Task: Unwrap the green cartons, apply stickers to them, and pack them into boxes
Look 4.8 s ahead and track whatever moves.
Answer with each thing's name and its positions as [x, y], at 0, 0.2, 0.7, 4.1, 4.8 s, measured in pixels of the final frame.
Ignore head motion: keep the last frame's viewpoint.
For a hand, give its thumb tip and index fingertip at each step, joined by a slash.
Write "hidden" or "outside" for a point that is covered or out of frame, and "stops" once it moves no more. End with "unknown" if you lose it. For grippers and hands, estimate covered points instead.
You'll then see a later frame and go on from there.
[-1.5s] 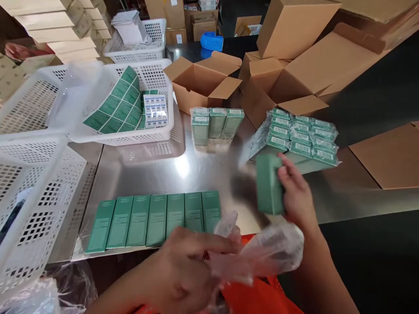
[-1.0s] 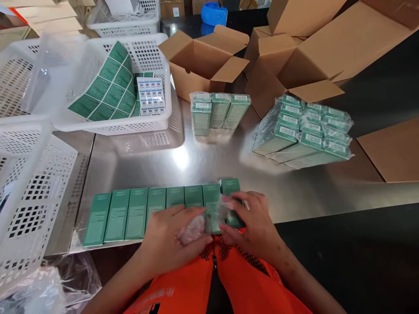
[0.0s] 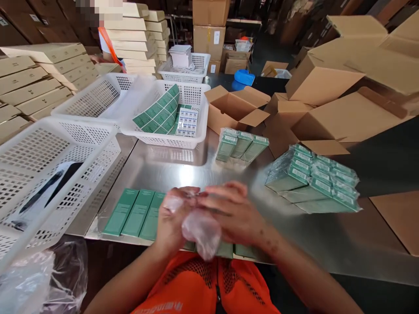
green carton: [225, 147] [225, 150] [222, 178] [296, 238] [259, 228]
crumpled clear plastic wrappers: [198, 227] [173, 213] [182, 200] [190, 262] [211, 262]
left hand: [196, 198]/[186, 203] [169, 192]/[164, 186] [189, 181]/[184, 163] [186, 259]/[188, 254] [222, 257]/[230, 235]
right hand: [209, 210]/[198, 210] [227, 152]/[226, 137] [236, 187]/[239, 167] [312, 215]/[303, 214] [240, 233]/[243, 204]

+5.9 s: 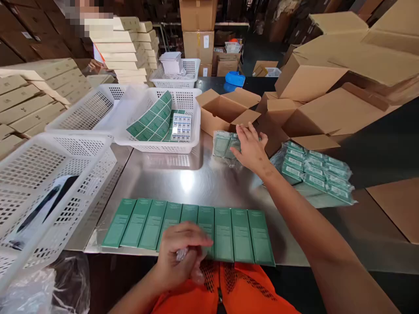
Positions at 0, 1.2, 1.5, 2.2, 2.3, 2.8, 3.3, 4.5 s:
green carton: [235, 147] [221, 241] [220, 239] [221, 267] [223, 263] [228, 259] [307, 236] [279, 239]
crumpled clear plastic wrappers: [190, 262] hidden hidden [201, 284] [202, 283] [207, 261] [243, 272] [196, 283]
right hand: [234, 146]/[235, 128] [236, 221]/[234, 231] [233, 242]/[234, 243] [239, 244]/[237, 226] [233, 244]/[232, 223] [236, 246]/[239, 251] [323, 215]/[303, 202] [253, 151]/[246, 143]

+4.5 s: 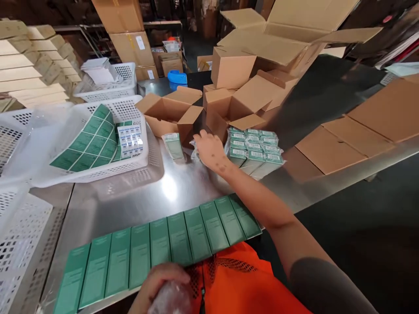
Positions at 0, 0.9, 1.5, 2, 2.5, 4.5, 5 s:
green carton: [198, 150] [203, 267] [206, 271] [204, 272] [205, 272] [255, 206] [258, 212]
crumpled clear plastic wrappers: [170, 299] [184, 279] [182, 276] [179, 276] [183, 274] hidden [186, 311]
left hand: outside/[177, 289] [200, 244]/[201, 230] [189, 229]/[200, 222] [181, 231]/[180, 239] [190, 243]/[183, 254] unknown
right hand: [202, 144]/[195, 138] [216, 225]/[214, 229] [213, 227]/[214, 234] [214, 238]/[210, 238] [217, 241]/[212, 244] [242, 197]/[249, 187] [230, 179]/[223, 168]

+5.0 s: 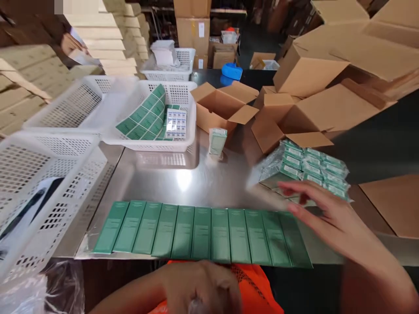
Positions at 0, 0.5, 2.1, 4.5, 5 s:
green carton: [217, 142] [213, 142] [257, 176] [265, 183] [374, 263]
crumpled clear plastic wrappers: [198, 305] [184, 283] hidden [167, 194] [181, 206]
left hand: outside [188, 264]/[186, 274] unknown
right hand: [282, 200]/[275, 185] [207, 143]/[209, 128] [255, 167]/[270, 154] [277, 180]/[253, 182] [383, 266]/[334, 236]

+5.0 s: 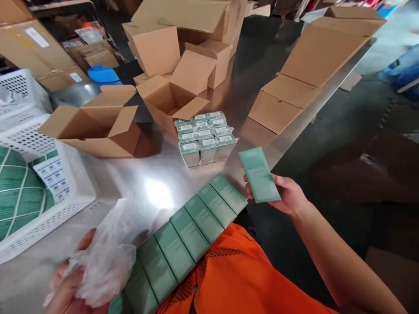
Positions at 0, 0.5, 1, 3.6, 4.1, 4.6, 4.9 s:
green carton: [259, 175] [236, 180] [232, 178] stops
green carton: [225, 147] [225, 147] [225, 147] [159, 227] [70, 255] [40, 290] [42, 290]
crumpled clear plastic wrappers: [84, 286] [116, 275] [146, 295] [157, 302] outside outside outside
right hand: [263, 174]/[242, 171] [237, 178]/[238, 170] [227, 156]/[221, 149] [117, 225]/[121, 193] [33, 251]/[40, 245] outside/[14, 276] [80, 278]/[75, 284]

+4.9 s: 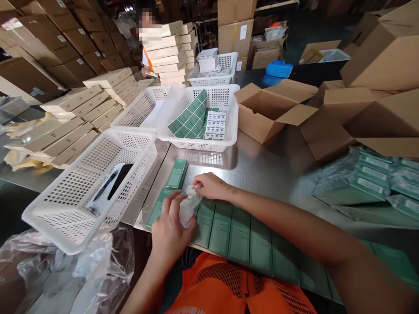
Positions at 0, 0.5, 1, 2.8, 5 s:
crumpled clear plastic wrappers: [189, 206] [193, 204] [233, 211] [298, 211] [324, 215]
left hand: [190, 212]/[188, 198] [199, 191]/[195, 200] [231, 199]/[219, 200] [305, 213]/[285, 196] [288, 221]/[281, 186]
right hand: [198, 189]/[196, 189] [206, 208]/[199, 190] [253, 202]/[248, 191] [315, 237]/[310, 246] [344, 241]/[323, 241]

